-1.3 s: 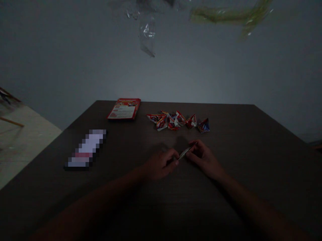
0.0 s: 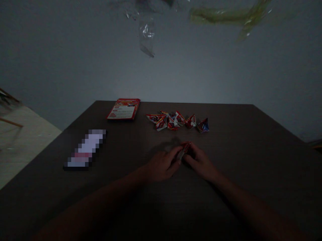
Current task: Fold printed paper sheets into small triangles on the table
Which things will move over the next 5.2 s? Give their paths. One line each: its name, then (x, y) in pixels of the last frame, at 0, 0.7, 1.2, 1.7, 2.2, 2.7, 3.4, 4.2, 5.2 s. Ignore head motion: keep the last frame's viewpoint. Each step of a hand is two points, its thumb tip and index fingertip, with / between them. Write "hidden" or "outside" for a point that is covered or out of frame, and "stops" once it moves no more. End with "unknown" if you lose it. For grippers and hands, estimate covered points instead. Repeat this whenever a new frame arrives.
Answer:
folded red and white printed sheet: (183, 153) (177, 154) (178, 156) (178, 158) (179, 159) (179, 160) (178, 160) (179, 158) (179, 154)
left hand: (181, 163)/(183, 149) (179, 161)/(178, 140) (179, 159)/(178, 142) (176, 160)/(179, 144) (172, 160)/(179, 148) (171, 161)/(180, 151) (170, 158)/(177, 148) (171, 163)/(176, 156) (175, 164)/(177, 160)
right hand: (184, 155)/(180, 146) (180, 156)/(175, 145) (181, 156)/(176, 149) (184, 156)/(178, 151) (183, 158)/(179, 152) (182, 156)/(178, 154) (184, 155)/(179, 151) (183, 155)/(180, 150) (186, 163)/(179, 160)

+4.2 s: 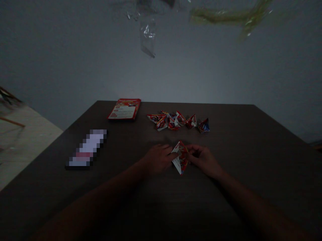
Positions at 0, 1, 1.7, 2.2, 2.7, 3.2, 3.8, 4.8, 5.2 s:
folded red and white printed sheet: (180, 157) (180, 154) (180, 150) (179, 149) (178, 152) (178, 155) (177, 155) (177, 156) (177, 159)
left hand: (172, 162)/(177, 156) (176, 163)/(177, 160) (177, 159)/(179, 155) (179, 163)/(177, 138) (182, 163)/(178, 141) (177, 153)/(177, 149) (175, 148)/(175, 148) (176, 148)/(174, 150) (177, 150)/(176, 152)
right hand: (184, 155)/(181, 150) (187, 162)/(180, 160) (187, 159)/(186, 154) (183, 160)/(183, 151) (181, 163)/(181, 158) (181, 164)/(180, 159) (179, 167)/(178, 165) (184, 154)/(186, 165) (185, 153)/(187, 164)

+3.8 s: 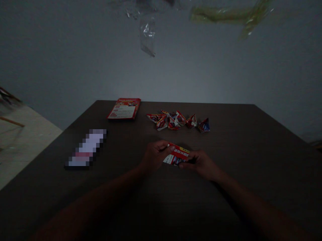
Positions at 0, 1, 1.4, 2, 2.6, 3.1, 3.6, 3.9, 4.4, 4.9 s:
folded red and white printed sheet: (177, 155) (176, 157) (176, 159) (177, 163) (177, 163) (180, 157) (182, 162) stops
left hand: (175, 148)/(175, 148) (175, 148)/(174, 150) (177, 150)/(176, 153) (178, 153)/(178, 156) (176, 149)/(176, 155) (179, 151)/(175, 161) (180, 154)/(177, 165) (180, 156)/(178, 167) stops
right hand: (179, 167)/(178, 165) (184, 154)/(186, 165) (185, 153)/(187, 164) (183, 157)/(185, 165) (182, 155)/(183, 162) (185, 151)/(184, 157) (184, 152)/(181, 157) (183, 154)/(181, 158) stops

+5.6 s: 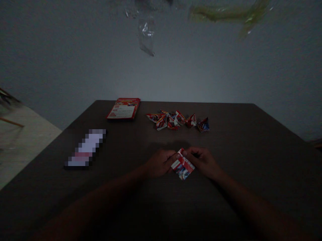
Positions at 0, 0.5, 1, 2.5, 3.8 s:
folded red and white printed sheet: (182, 164) (184, 162) (186, 165) (181, 152) (180, 151)
left hand: (180, 156)/(176, 167) (175, 165)/(181, 149) (176, 161)/(183, 161) (181, 160)/(179, 157) (181, 159)/(179, 158)
right hand: (183, 153)/(184, 161) (185, 150)/(185, 158) (182, 157)/(183, 159) (183, 155)/(182, 155) (187, 149)/(184, 153)

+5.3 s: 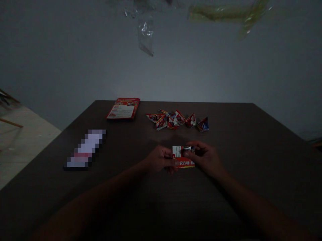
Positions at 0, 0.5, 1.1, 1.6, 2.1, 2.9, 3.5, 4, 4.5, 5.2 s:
folded red and white printed sheet: (183, 157) (185, 171) (185, 174) (186, 175) (180, 150) (181, 152) (180, 153) (178, 145) (180, 152) (179, 157)
left hand: (182, 165)/(179, 165) (183, 178)/(181, 177) (181, 181)/(179, 178) (181, 180)/(179, 178) (181, 157)/(179, 157) (183, 160)/(180, 159) (183, 160)/(181, 160) (176, 147)/(176, 145) (175, 164)/(182, 156) (174, 164)/(178, 160)
right hand: (184, 155)/(185, 147) (181, 159)/(182, 166) (182, 159)/(182, 166) (183, 161)/(182, 167) (192, 143)/(186, 147) (189, 143)/(185, 149) (188, 143)/(183, 144) (187, 145)/(186, 143) (186, 149)/(186, 149) (185, 166)/(184, 156)

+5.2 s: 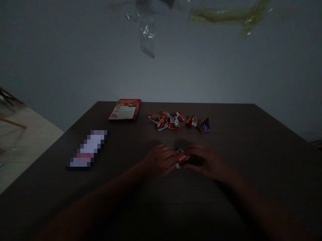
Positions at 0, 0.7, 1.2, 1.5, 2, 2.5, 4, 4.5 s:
left hand: (175, 164)/(179, 160) (170, 162)/(168, 160) (171, 158)/(165, 159) (170, 156)/(166, 158) (170, 155)/(165, 156) (170, 154)/(165, 156) (170, 157)/(165, 158) (165, 159)/(162, 159)
right hand: (187, 166)/(185, 156) (184, 164)/(182, 163) (185, 159)/(187, 160) (184, 156)/(184, 157) (183, 155)/(186, 157) (183, 154)/(186, 157) (183, 157)/(188, 160) (188, 158)/(191, 160)

